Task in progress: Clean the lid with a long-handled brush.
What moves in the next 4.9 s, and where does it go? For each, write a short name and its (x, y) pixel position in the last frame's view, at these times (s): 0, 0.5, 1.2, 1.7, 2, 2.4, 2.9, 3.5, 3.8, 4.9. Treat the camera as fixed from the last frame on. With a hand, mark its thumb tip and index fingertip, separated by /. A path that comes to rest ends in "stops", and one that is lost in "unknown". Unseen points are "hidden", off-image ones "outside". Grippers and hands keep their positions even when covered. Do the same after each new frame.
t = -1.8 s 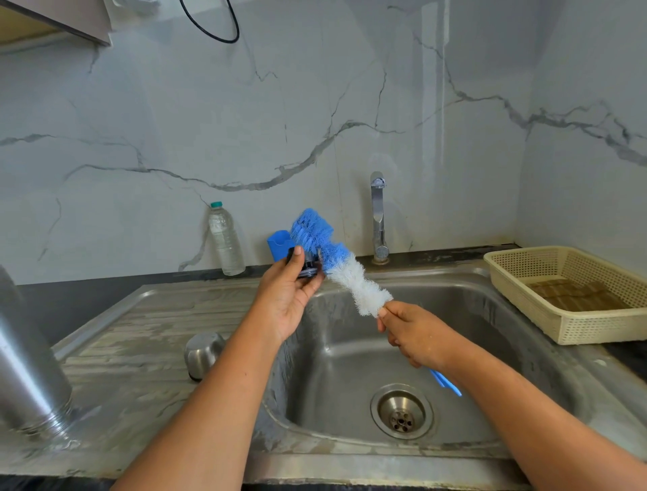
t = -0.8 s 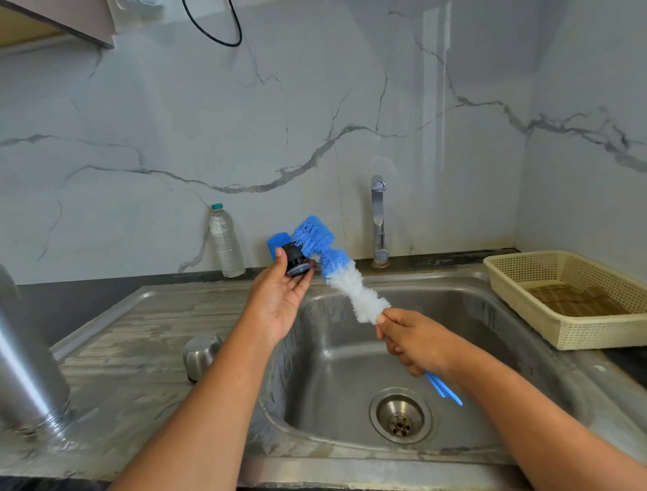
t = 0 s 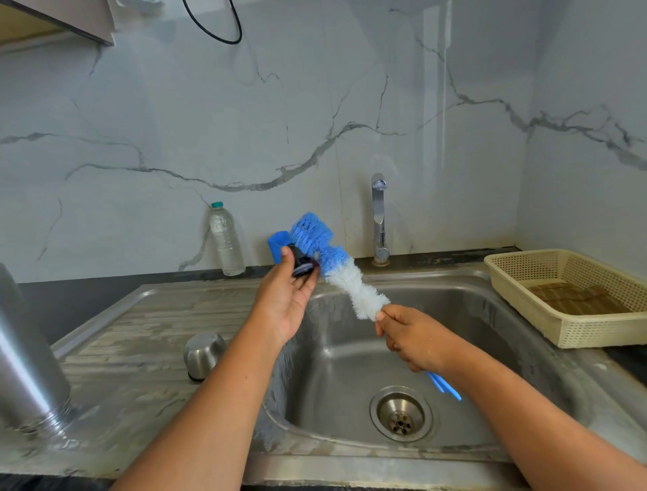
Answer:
black flask lid: (300, 261) (291, 255) (294, 266) (292, 264) (298, 256) (284, 259) (300, 261) (304, 258) (314, 256) (313, 261)
left hand: (286, 250)/(302, 255) (277, 245)/(296, 249) (281, 258)/(297, 258) (280, 249)/(293, 254) (282, 246)/(297, 250) (267, 250)/(287, 253) (286, 251)/(305, 252) (290, 248)/(306, 250) (302, 249)/(315, 250) (303, 253)/(315, 256)

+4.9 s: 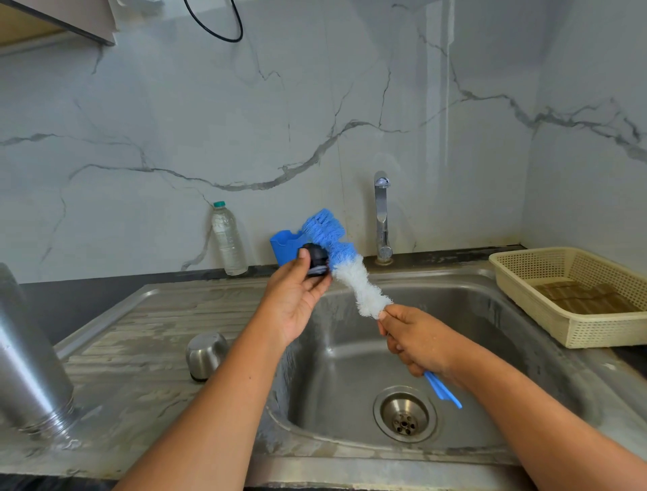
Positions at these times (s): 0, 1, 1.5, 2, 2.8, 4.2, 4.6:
black flask lid: (315, 260) (291, 260) (275, 268) (282, 276) (266, 272) (270, 278) (268, 272)
blue and white bottle brush: (371, 301) (357, 304) (361, 314) (356, 310) (362, 312) (356, 313) (373, 305)
left hand: (305, 252)/(317, 255) (283, 256)/(299, 250) (269, 260)/(279, 264) (272, 275)/(280, 273) (254, 275)/(260, 272) (268, 274)/(277, 270) (252, 255)/(270, 264)
right hand: (382, 315)/(385, 334) (371, 319)/(374, 338) (373, 325)/(382, 347) (371, 322)/(376, 344) (377, 322)/(383, 343) (371, 325)/(379, 347) (387, 313)/(392, 335)

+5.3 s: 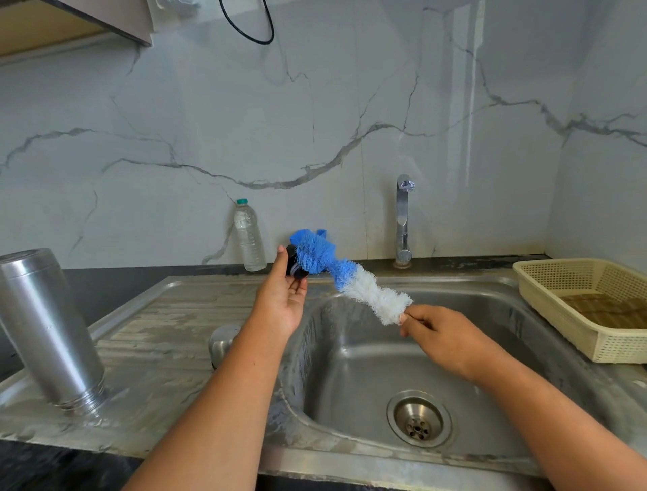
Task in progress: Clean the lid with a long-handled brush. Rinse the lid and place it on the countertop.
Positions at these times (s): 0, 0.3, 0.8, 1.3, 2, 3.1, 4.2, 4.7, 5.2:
black flask lid: (294, 262) (298, 265) (279, 265) (299, 252) (292, 267) (304, 271) (354, 278) (364, 290) (407, 275)
blue and white bottle brush: (389, 306) (387, 308) (392, 293) (399, 297) (379, 268) (314, 214) stops
left hand: (287, 247)/(297, 256) (304, 254)/(305, 257) (270, 250)/(283, 261) (284, 244)/(305, 254) (291, 260)/(294, 266) (297, 265)/(309, 272) (357, 273)/(355, 281) (368, 284)/(358, 284) (419, 276)/(408, 267)
right hand: (403, 315)/(406, 339) (403, 319)/(411, 341) (412, 305)/(413, 320) (413, 310)/(412, 328) (396, 285)/(392, 292) (323, 195)/(326, 198) (403, 253)/(412, 240) (416, 270)/(409, 273) (413, 273)/(403, 276)

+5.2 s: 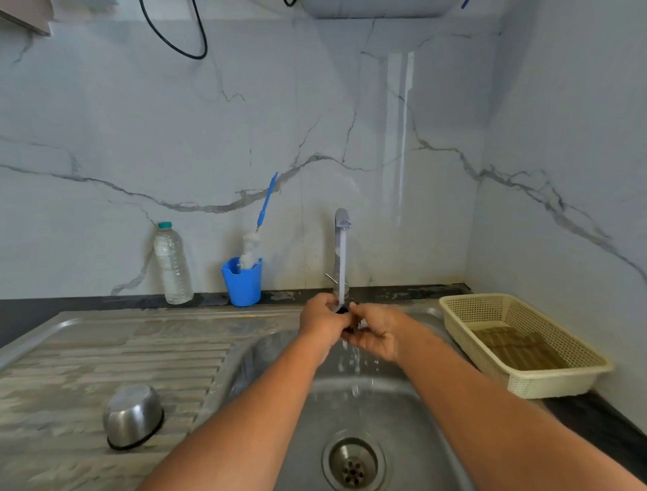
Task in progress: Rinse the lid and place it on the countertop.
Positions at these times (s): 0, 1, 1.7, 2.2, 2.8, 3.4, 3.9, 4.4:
black flask lid: (344, 313) (349, 327) (341, 326) (354, 324) (346, 330) (317, 342) (157, 388) (28, 480)
left hand: (355, 314)/(345, 303) (330, 316)/(338, 319) (320, 292)/(331, 288) (324, 290)/(327, 276) (333, 302)/(342, 280) (325, 352)/(322, 339) (148, 408)/(163, 376) outside/(27, 451)
right hand: (349, 312)/(340, 314) (344, 316)/(339, 321) (334, 341)/(333, 319) (351, 311)/(348, 319) (343, 339)/(349, 321) (310, 370)/(331, 324) (219, 402)/(234, 389) (127, 447)/(154, 434)

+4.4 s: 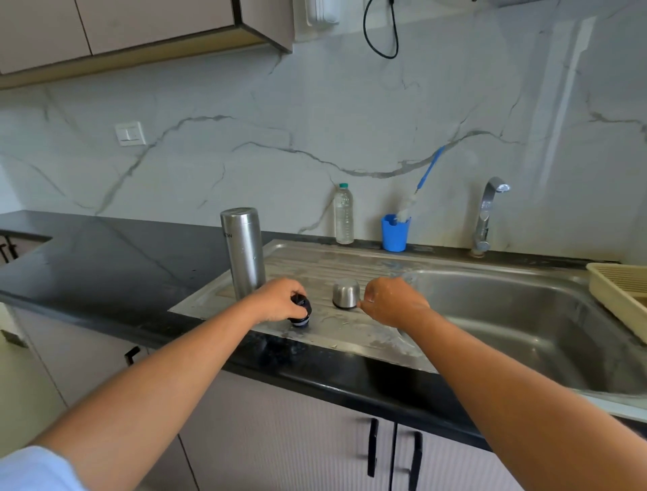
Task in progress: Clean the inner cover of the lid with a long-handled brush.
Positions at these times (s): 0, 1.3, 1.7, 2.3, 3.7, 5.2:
blue and white bottle brush: (409, 202) (409, 202) (409, 202) (409, 191) (518, 257) (465, 265)
small steel cup cover: (346, 295) (404, 257) (412, 249) (417, 249) (444, 280) (400, 258)
left hand: (305, 312)/(307, 293) (410, 242)/(396, 253) (405, 239)/(407, 251) (408, 239)/(411, 251) (451, 275)/(439, 274) (399, 243)/(400, 252)
right hand: (361, 299)/(369, 299) (441, 241)/(445, 244) (433, 177)/(442, 184) (424, 156)/(430, 159) (565, 218)/(569, 230) (535, 271)/(537, 271)

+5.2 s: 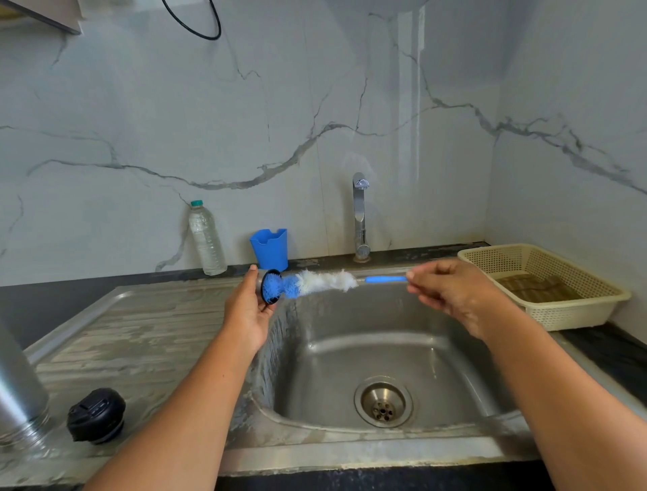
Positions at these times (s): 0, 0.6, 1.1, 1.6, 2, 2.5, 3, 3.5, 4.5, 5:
blue and white bottle brush: (341, 280) (360, 289) (355, 306) (364, 303) (382, 279) (383, 267) (372, 285) (360, 287) (358, 296) (362, 291)
small steel cup cover: (266, 286) (281, 278) (284, 266) (285, 275) (294, 283) (294, 276) (289, 272) (282, 271) (281, 273) (284, 260)
left hand: (260, 268)/(264, 279) (277, 264)/(280, 275) (273, 259)/(286, 259) (277, 266)/(284, 277) (291, 268)/(296, 278) (288, 260)/(298, 268) (283, 260)/(290, 270) (275, 268)/(278, 268) (275, 270)/(278, 269) (274, 250)/(289, 253)
right hand: (408, 277)/(410, 275) (379, 293)/(384, 294) (367, 307)/(369, 332) (385, 313)/(375, 321) (411, 279)/(396, 272) (413, 272)/(402, 264) (389, 287)/(395, 293) (390, 295)/(392, 290) (380, 300)/(385, 311) (378, 300)/(374, 306)

